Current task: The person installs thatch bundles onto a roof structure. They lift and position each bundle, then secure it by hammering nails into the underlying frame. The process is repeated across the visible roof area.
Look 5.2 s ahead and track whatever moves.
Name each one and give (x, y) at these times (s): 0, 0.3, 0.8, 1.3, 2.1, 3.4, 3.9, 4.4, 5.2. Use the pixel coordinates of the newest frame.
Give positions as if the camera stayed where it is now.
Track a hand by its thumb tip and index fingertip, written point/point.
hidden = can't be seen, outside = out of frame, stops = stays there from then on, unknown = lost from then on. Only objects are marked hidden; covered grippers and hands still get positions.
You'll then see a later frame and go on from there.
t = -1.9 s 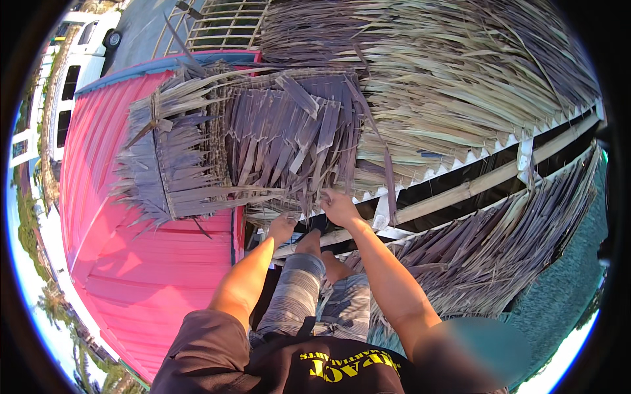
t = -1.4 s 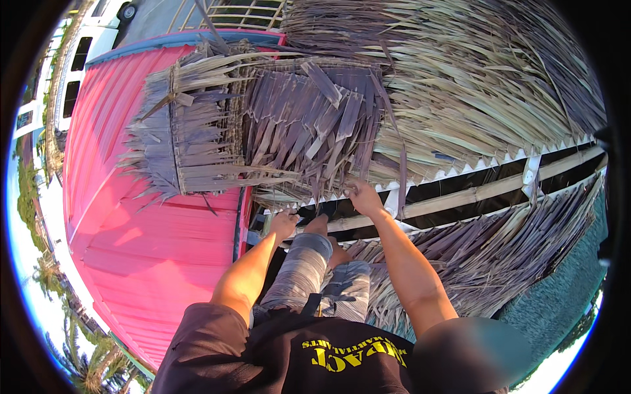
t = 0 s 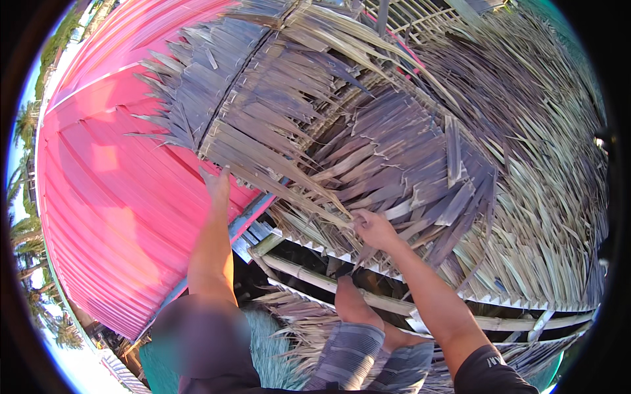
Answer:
single tan thatch panel: (271, 108) (284, 114) (343, 100) (380, 122) (488, 207) hidden hidden hidden hidden
gray-brown thatch bundle: (202, 79) (202, 79) (202, 79) (252, 101) hidden (506, 346) hidden hidden (539, 368)
left hand: (230, 167)/(201, 167) (228, 153)/(224, 150) (335, 213)/(333, 198) (213, 177)/(228, 175) unknown
right hand: (355, 227)/(355, 216) (345, 215)/(347, 205) (330, 159)/(338, 129) (371, 233)/(379, 203) (520, 306)/(518, 297) unknown

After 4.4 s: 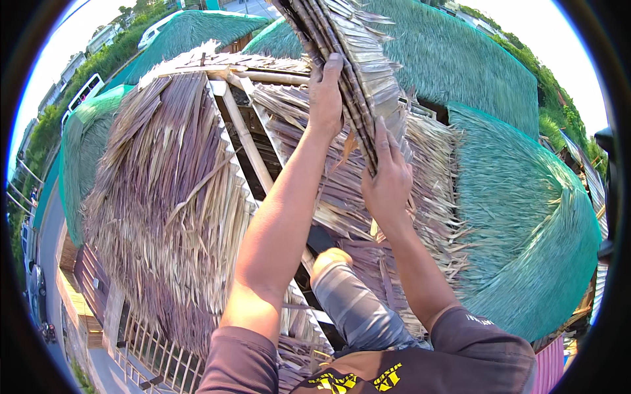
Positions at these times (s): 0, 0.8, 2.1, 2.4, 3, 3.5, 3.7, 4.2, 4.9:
gray-brown thatch bundle: (350, 69) (315, 89) (315, 89) (315, 89) (315, 89) (315, 89) (315, 89) (315, 89) hidden
gray-brown thatch bundle: outside outside outside outside outside (196, 255) (244, 133) (314, 37) (288, 77)
left hand: (333, 59)/(341, 58) (299, 336)/(297, 335) outside outside outside (269, 313)/(276, 298) (287, 211)/(304, 197) (284, 222)/(288, 222) (299, 317)/(300, 314)
right hand: (370, 166)/(383, 120) (242, 275)/(237, 265) outside/(298, 388) outside outside (262, 317)/(241, 285) (299, 199)/(303, 144) (303, 31)/(310, 11) (241, 284)/(236, 271)

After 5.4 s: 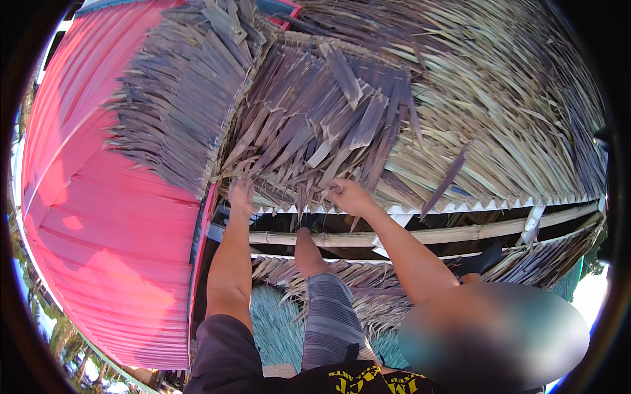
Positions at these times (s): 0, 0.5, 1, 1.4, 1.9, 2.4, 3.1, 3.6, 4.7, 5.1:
gray-brown thatch bundle: (187, 98) (177, 117) (178, 135) (246, 163) (579, 243) (578, 229) (565, 198) stops
gray-brown thatch bundle: hidden hidden hidden (183, 82) (183, 82) (183, 82) (183, 82) (183, 82) (188, 115) (185, 119)
left hand: (240, 176)/(240, 173) (203, 151)/(205, 150) (191, 183)/(194, 182) (216, 216)/(205, 215) (533, 268)/(564, 253) (566, 244)/(583, 229) (512, 210)/(512, 195) (299, 176)/(289, 165) (224, 144)/(231, 145) (214, 153)/(218, 152)
right hand: (326, 193)/(330, 184) (346, 208)/(350, 202) (211, 177)/(208, 158) (225, 217)/(240, 213) (600, 273)/(597, 277) unknown

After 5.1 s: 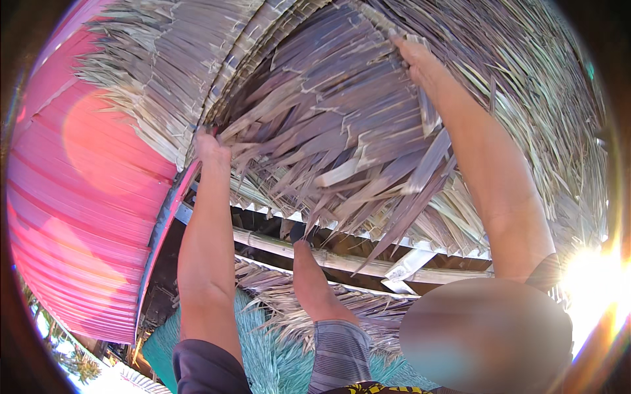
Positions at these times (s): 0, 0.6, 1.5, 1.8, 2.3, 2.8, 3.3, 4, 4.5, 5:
gray-brown thatch bundle: (173, 69) (139, 11) hidden (515, 353) (497, 323) (506, 331) (500, 337) (500, 337) hidden hidden
purplish thatch bundle: (340, 113) (441, 102) hidden (554, 341) (532, 294) stops
right hand: (384, 32)/(382, 44) (550, 147)/(539, 168) unknown

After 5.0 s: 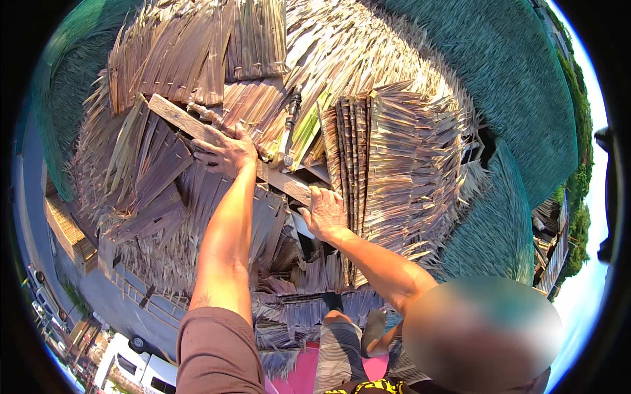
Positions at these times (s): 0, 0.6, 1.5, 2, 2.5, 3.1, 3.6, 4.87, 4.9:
claw hammer: (291, 126) (291, 126) (291, 125) (311, 134) (330, 133) (361, 113) (388, 126) (375, 121) (374, 120)
left hand: (238, 127)/(204, 127) (235, 136)/(203, 136) (234, 136)/(204, 137) (236, 135)/(205, 136) (285, 176)/(263, 181) (301, 202)/(286, 221) (297, 200)/(286, 218) (334, 198)/(322, 209) (352, 199)/(343, 207)
right hand: (304, 211)/(312, 182) (274, 189)/(287, 157) (282, 171)/(275, 170) (298, 159)/(286, 153) (315, 149)/(299, 135) (351, 123)/(341, 115) (392, 133)/(382, 116) (382, 130)/(375, 113) (380, 131)/(374, 114)

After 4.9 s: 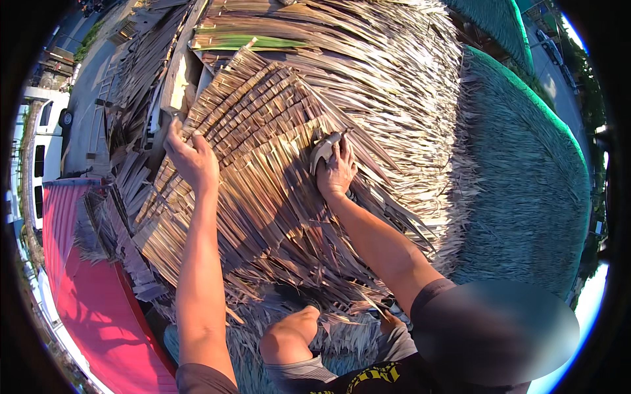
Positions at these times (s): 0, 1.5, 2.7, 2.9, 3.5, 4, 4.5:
claw hammer: (329, 150) (391, 237) (393, 250) (403, 261) (411, 306) (435, 304) (449, 295)
orange-brown thatch bundle: hidden (366, 287) (366, 287) (366, 287) (368, 289) (405, 298) (415, 298)
left hand: (194, 132)/(176, 120) (317, 258)/(306, 241) (324, 264)/(316, 259) (346, 301)/(344, 298) (347, 288)/(336, 289) (391, 331)/(387, 327) (402, 333)/(399, 329)
right hand: (320, 161)/(333, 140) (378, 243)/(373, 225) (386, 253)/(385, 243) (399, 262)/(395, 255) (403, 307)/(401, 301) (427, 302)/(428, 297) (437, 294)/(437, 291)

